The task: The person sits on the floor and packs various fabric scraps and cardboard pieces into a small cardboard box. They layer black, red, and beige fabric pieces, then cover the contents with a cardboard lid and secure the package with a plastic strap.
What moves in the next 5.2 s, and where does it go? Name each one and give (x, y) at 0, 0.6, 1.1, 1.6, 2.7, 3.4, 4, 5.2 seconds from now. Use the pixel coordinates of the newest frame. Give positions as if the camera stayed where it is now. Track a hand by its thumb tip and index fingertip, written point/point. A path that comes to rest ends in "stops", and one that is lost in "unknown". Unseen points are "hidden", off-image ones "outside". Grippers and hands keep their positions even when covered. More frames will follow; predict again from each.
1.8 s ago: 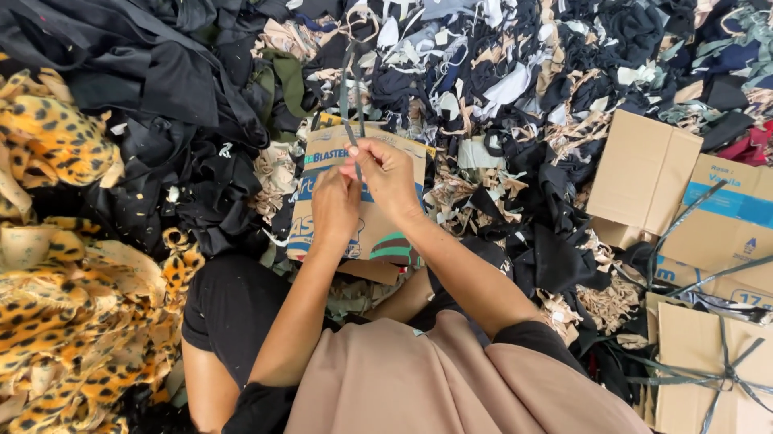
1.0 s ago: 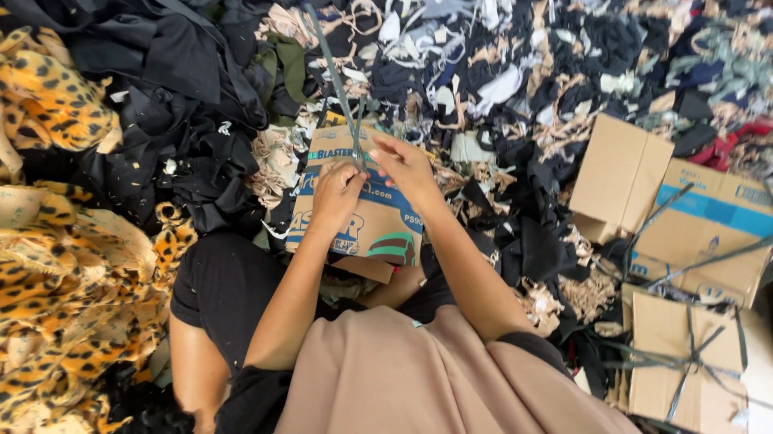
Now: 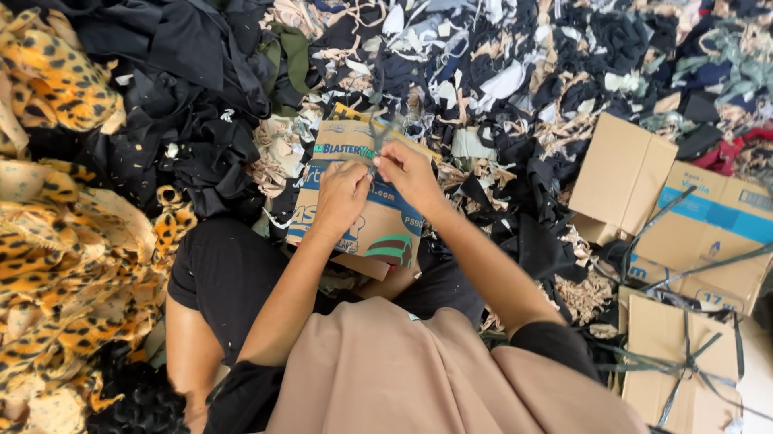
printed cardboard bundle of fabric scraps: (360, 195) (367, 193) (364, 196) (363, 193) (352, 211) (383, 129) (364, 144) (372, 130)
dark plastic strap: (374, 159) (374, 164) (378, 173) (372, 170) (352, 221) (379, 122) (381, 122) (397, 109)
left hand: (369, 177)/(366, 183) (374, 176)/(373, 182) (372, 180)/(367, 176) (363, 184)/(359, 181) (324, 235)/(329, 231) (340, 128)/(340, 134) (309, 227)/(306, 223) (259, 212)/(263, 198)
right hand: (380, 162)/(383, 158) (383, 175)/(380, 170) (382, 177)/(381, 178) (381, 172)/(381, 165) (344, 118)/(347, 134) (451, 26)/(445, 38) (382, 53)/(390, 68) (300, 231)/(302, 233)

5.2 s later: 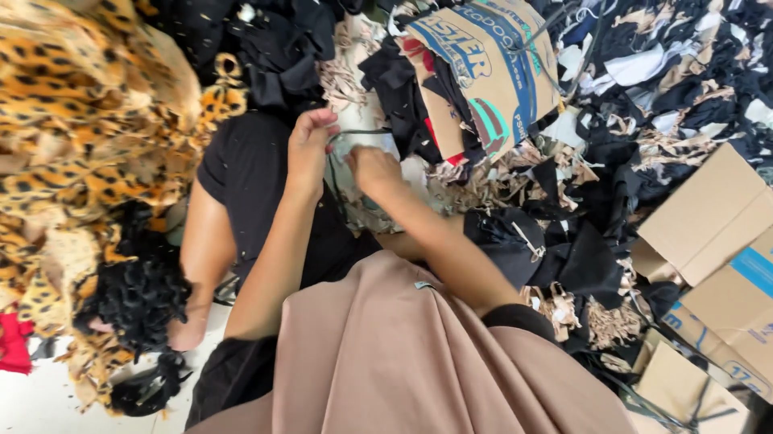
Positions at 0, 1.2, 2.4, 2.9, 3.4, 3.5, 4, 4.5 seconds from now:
printed cardboard bundle of fabric scraps: (473, 75) (473, 75) (473, 75) (473, 75) (474, 86) (484, 79) (478, 87) (472, 109)
dark plastic strap: (360, 131) (363, 205) (506, 52) (488, 69) (507, 33) (525, 38) (630, 62) (665, 148)
left hand: (321, 132)/(331, 119) (364, 183)/(371, 187) (452, 95)/(456, 109) (475, 79)/(470, 91) (485, 61)/(481, 73) (487, 56)/(483, 70) (456, 72)/(453, 77) (468, 80)/(466, 91)
right hand: (354, 166)/(354, 170) (358, 219)/(346, 219) (627, 15)/(554, 35) (449, 112)/(449, 111) (550, 17)/(537, 28) (585, 19)/(559, 33) (708, 64)/(703, 99) (768, 175)/(752, 196)

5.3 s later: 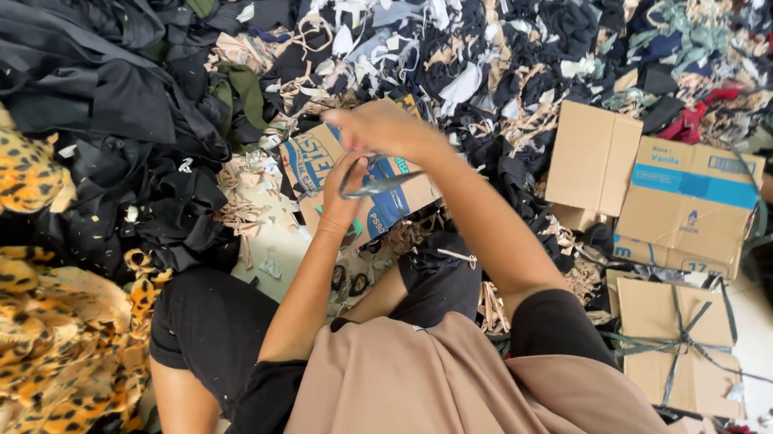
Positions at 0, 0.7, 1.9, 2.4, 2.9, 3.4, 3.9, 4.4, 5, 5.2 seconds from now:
printed cardboard bundle of fabric scraps: (356, 175) (366, 163) (365, 162) (368, 162) (358, 167) (362, 158) (377, 143) (373, 158) stops
dark plastic strap: (362, 187) (345, 160) (378, 156) (373, 161) (374, 165) (370, 148) (395, 92) (385, 122) (387, 129) (386, 130)
left hand: (363, 166)/(366, 163) (362, 155)/(374, 154) (375, 164)/(388, 158) (362, 171)/(374, 176) (364, 174)/(375, 176) (342, 182)/(355, 189) (380, 123)/(376, 131) (384, 115)/(381, 139) (388, 123)/(383, 117) (380, 134)/(381, 130)
right hand: (342, 161)/(348, 157) (376, 154)/(374, 148) (422, 121)/(421, 114) (430, 98)/(435, 117) (396, 70)/(387, 81) (398, 59)/(402, 68) (419, 50)/(408, 77) (384, 137)/(386, 122) (383, 132)/(391, 136) (384, 133)/(390, 136)

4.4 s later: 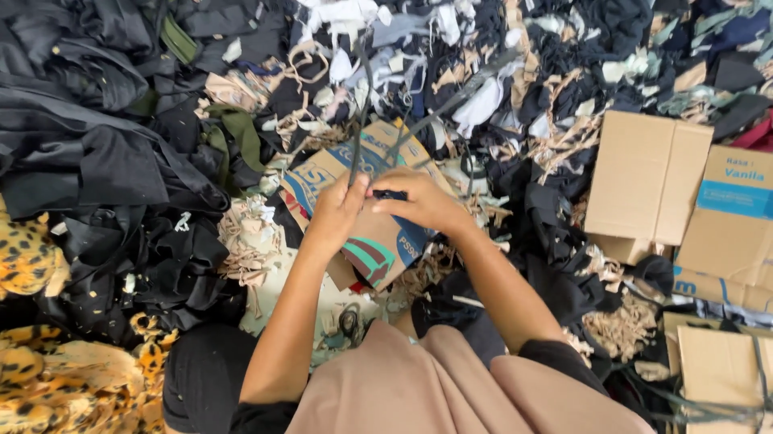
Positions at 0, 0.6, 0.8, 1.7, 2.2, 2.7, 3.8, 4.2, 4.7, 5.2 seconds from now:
printed cardboard bundle of fabric scraps: (366, 205) (374, 200) (371, 203) (370, 204) (361, 198) (365, 204) (369, 200) (366, 195) (369, 189) (362, 191)
dark plastic strap: (368, 178) (377, 177) (377, 176) (383, 170) (370, 172) (375, 182) (368, 187) (358, 184) (375, 174) (380, 171)
left hand: (365, 173)/(367, 195) (374, 176)/(371, 164) (369, 182)/(372, 174) (366, 186)/(374, 194) (350, 195)/(358, 206) (371, 185)/(373, 189) (356, 192)/(361, 191) (362, 189)/(357, 191) (354, 188)/(350, 193) (277, 272)/(282, 273)
right hand: (367, 198)/(370, 178) (374, 178)/(384, 181) (374, 180)/(382, 182) (379, 158)/(386, 156) (393, 147)/(396, 154) (372, 177)/(377, 185) (376, 175)/(380, 188) (357, 175)/(362, 182) (385, 154)/(395, 144) (399, 167)/(390, 146)

